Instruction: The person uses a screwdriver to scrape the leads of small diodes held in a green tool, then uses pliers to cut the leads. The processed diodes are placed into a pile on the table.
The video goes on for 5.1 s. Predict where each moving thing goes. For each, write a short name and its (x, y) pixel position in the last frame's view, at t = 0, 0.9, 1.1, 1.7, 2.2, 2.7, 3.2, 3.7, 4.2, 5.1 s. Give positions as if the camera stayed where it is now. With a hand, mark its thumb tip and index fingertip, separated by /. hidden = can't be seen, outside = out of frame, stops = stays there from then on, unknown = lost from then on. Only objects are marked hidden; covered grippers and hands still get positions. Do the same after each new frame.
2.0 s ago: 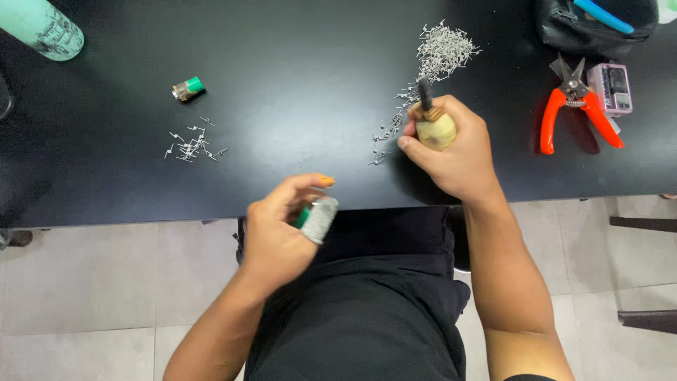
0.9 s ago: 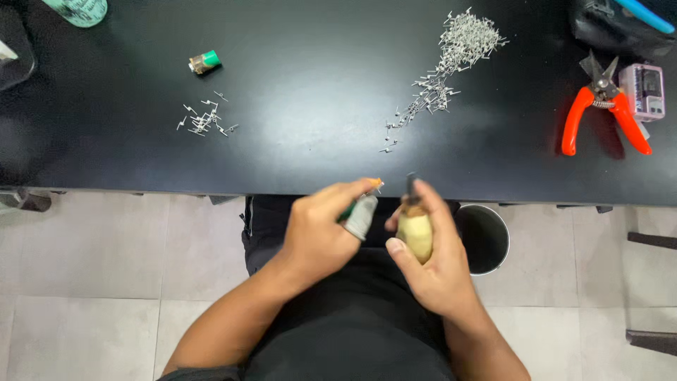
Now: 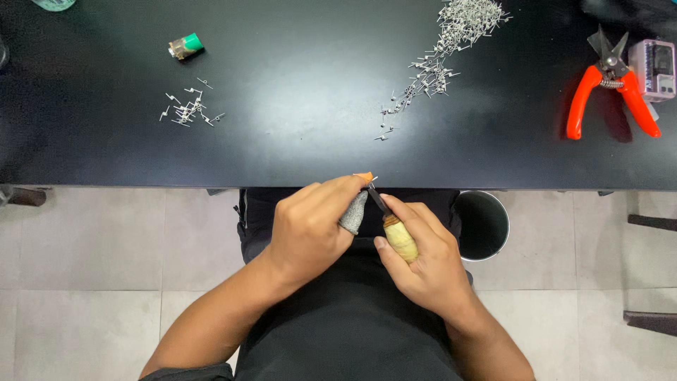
screwdriver-like tool with yellow taped handle: (397, 231) (395, 233) (394, 233) (393, 230) (399, 231) (394, 238) (393, 233) (433, 256) (418, 263) (422, 216)
green-handled holding tool: (335, 206) (341, 205) (330, 202) (332, 204) (336, 217) (339, 229) (331, 214) hidden hidden hidden
small diode with wire leads: (371, 182) (368, 188) (363, 186) (368, 185) (366, 185) (356, 195) (360, 188) (357, 269) (358, 275) (354, 269)
left hand: (353, 194)/(367, 179) (346, 193)/(364, 181) (348, 211)/(368, 195) (346, 210)/(367, 190) (345, 193)/(365, 190) (350, 204)/(359, 196) (357, 198)/(353, 188) (349, 261)/(347, 263) (351, 274)/(347, 277) (341, 267)/(339, 271)
right hand: (380, 238)/(384, 197) (380, 240)/(384, 198) (378, 245)/(381, 203) (380, 241)/(380, 201) (381, 239)/(382, 198) (378, 247)/(376, 207) (391, 226)/(388, 195) (423, 246)/(404, 253) (420, 263)/(398, 259) (434, 224)/(418, 209)

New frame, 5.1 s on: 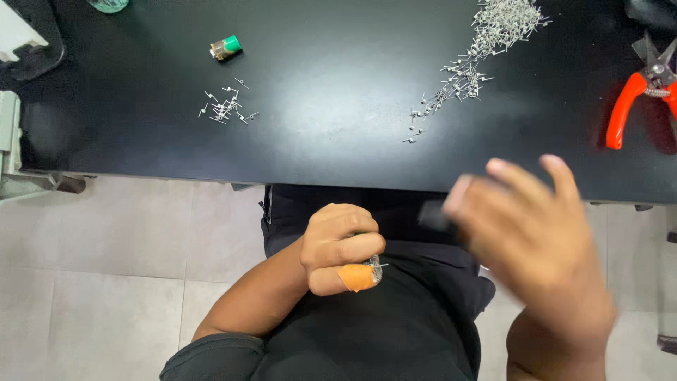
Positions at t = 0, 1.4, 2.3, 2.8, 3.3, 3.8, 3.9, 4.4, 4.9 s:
screwdriver-like tool with yellow taped handle: (450, 217) (562, 124) (562, 124) (562, 124) (562, 124) (547, 96) (540, 102) (433, 128) (490, 199)
green-handled holding tool: hidden (408, 201) (401, 206) (284, 162) (176, 122) (278, 145) (308, 157) (342, 190) hidden
orange-handled cutting pliers: (656, 91) (577, 195) (434, 204) outside (644, 118) (637, 129) stops
small diode with wire leads: (380, 266) (413, 145) (408, 153) hidden hidden hidden hidden hidden hidden
left hand: (367, 262)/(364, 267) (412, 164)/(421, 150) (414, 168)/(418, 158) (247, 119)/(257, 108) (201, 88)/(190, 90) (300, 130)/(272, 97) (330, 150)/(319, 117) (375, 183)/(378, 159) (398, 202)/(427, 199)
right hand: (462, 226)/(446, 209) (563, 220)/(604, 130) (425, 220)/(438, 168) outside (625, 131)/(648, 100) (521, 110)/(540, 71) (509, 112)/(534, 57) (425, 137)/(426, 120) (439, 201)/(468, 180)

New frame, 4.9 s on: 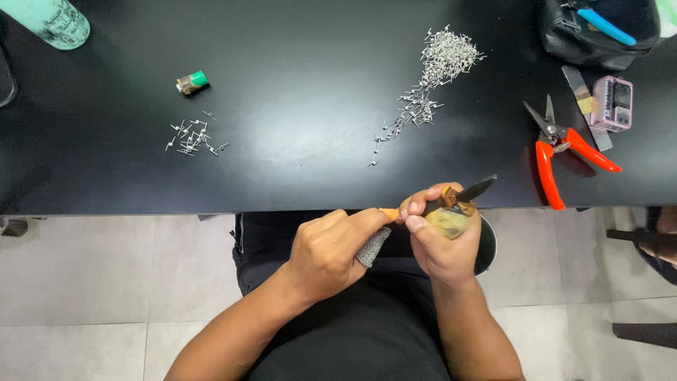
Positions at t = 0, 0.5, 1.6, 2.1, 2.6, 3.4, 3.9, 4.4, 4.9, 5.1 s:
screwdriver-like tool with yellow taped handle: (451, 213) (433, 220) (395, 246) (395, 255) (397, 251) (397, 255) (393, 257) stops
small diode with wire leads: (401, 217) hidden (371, 195) (367, 207) (371, 206) (372, 209) (368, 209) (367, 209) (369, 212) (372, 215)
left hand: (369, 222)/(395, 218) (364, 220)/(395, 212) (333, 213)/(366, 193) (346, 203)/(357, 202) (362, 220)/(371, 212) (359, 225)/(375, 218) (359, 224)/(371, 209) (356, 221)/(368, 207) (355, 225)/(369, 212) (360, 226)/(373, 216)
right hand: (407, 218)/(430, 197) (388, 225)/(409, 207) (380, 253)/(382, 213) (378, 258)/(380, 218) (382, 252)/(385, 216) (381, 261)/(381, 220) (378, 266)/(379, 224) stops

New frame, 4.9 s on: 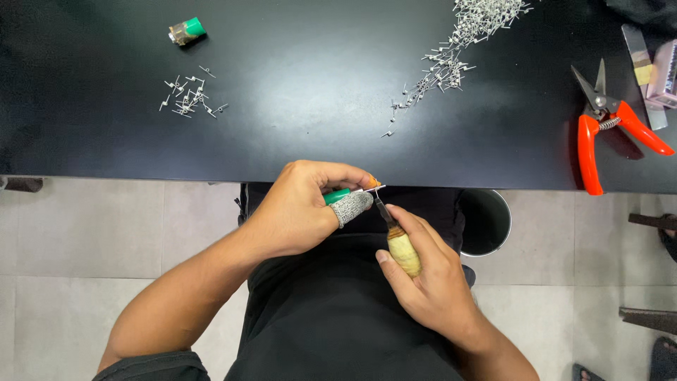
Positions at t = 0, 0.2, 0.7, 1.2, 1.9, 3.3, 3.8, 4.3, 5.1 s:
screwdriver-like tool with yellow taped handle: (400, 244) (400, 241) (401, 249) (510, 130) (510, 130) (510, 130) (505, 118) (429, 135) (403, 115)
green-handled holding tool: (336, 196) (340, 199) (333, 196) (344, 191) (381, 207) (165, 134) (242, 153) (320, 171) (319, 168)
orange-handled cutting pliers: (607, 122) (607, 122) (607, 122) (607, 122) (415, 219) (596, 129) (594, 118) stops
small diode with wire leads: (378, 189) (380, 192) (374, 188) (354, 133) (392, 151) hidden hidden hidden hidden
left hand: (361, 203)/(377, 188) (366, 204)/(381, 193) (361, 203)/(375, 191) (364, 154)/(355, 144) (385, 165)/(390, 156) (195, 106)/(179, 106) (201, 108)/(202, 100) (352, 163)/(353, 145) (344, 160)/(348, 144)
right hand: (383, 252)/(388, 208) (383, 250)/(388, 205) (386, 260)/(388, 213) (582, 112)/(581, 83) (401, 253)/(431, 182) (576, 139)/(610, 99) (486, 137)/(500, 95) (403, 151)/(411, 114) (391, 133)/(402, 108)

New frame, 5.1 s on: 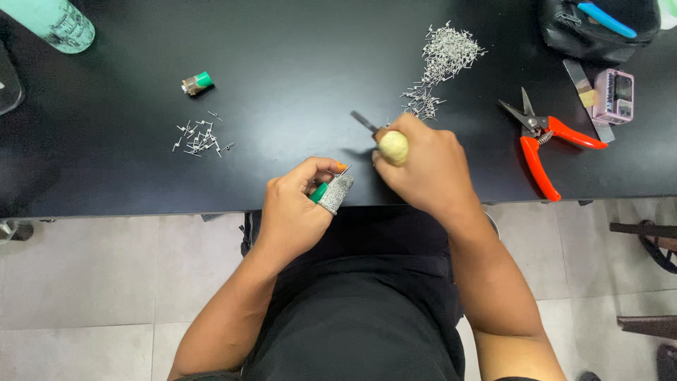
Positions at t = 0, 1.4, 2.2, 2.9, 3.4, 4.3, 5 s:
screwdriver-like tool with yellow taped handle: (389, 143) (419, 223) (406, 242) (406, 244) (404, 246) (400, 253) (458, 214)
green-handled holding tool: (319, 193) (345, 211) (347, 217) (346, 217) (345, 216) (345, 212) (297, 194)
small diode with wire leads: hidden (381, 192) (382, 198) (381, 199) (381, 201) (379, 200) (332, 177)
left hand: (341, 184)/(344, 170) (378, 205)/(385, 190) (376, 214)/(385, 195) (363, 214)/(377, 199) (362, 210)/(377, 193) (362, 217)/(383, 203) (324, 195)/(336, 185)
right hand: (380, 159)/(388, 137) (402, 234)/(424, 181) (388, 248)/(391, 210) (389, 251)/(391, 212) (387, 251)/(391, 212) (387, 261)/(391, 221) (422, 228)/(432, 184)

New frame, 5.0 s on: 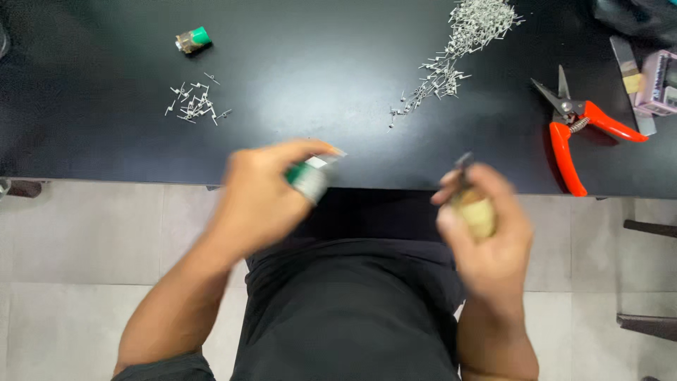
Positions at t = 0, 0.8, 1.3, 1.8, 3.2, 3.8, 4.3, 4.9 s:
screwdriver-like tool with yellow taped handle: (473, 207) (473, 108) (471, 202) (427, 207) (408, 230) (407, 235) (410, 238) (409, 243)
green-handled holding tool: (297, 173) (318, 184) hidden hidden (353, 198) (349, 197) stops
small diode with wire leads: hidden hidden (418, 203) (393, 177) (384, 181) stops
left hand: (326, 175)/(340, 166) (344, 175)/(353, 158) (402, 205)/(420, 202) (382, 186)/(400, 180) (354, 184)/(378, 170) (349, 190)/(381, 175) (368, 199)/(387, 185) (368, 201)/(387, 184)
right hand: (430, 219)/(447, 172) (425, 115)/(437, 89) (416, 203)/(442, 182) (400, 221)/(436, 169) (395, 232)/(400, 194) (390, 240)/(396, 199) (391, 245)/(396, 201) (390, 252)/(395, 207)

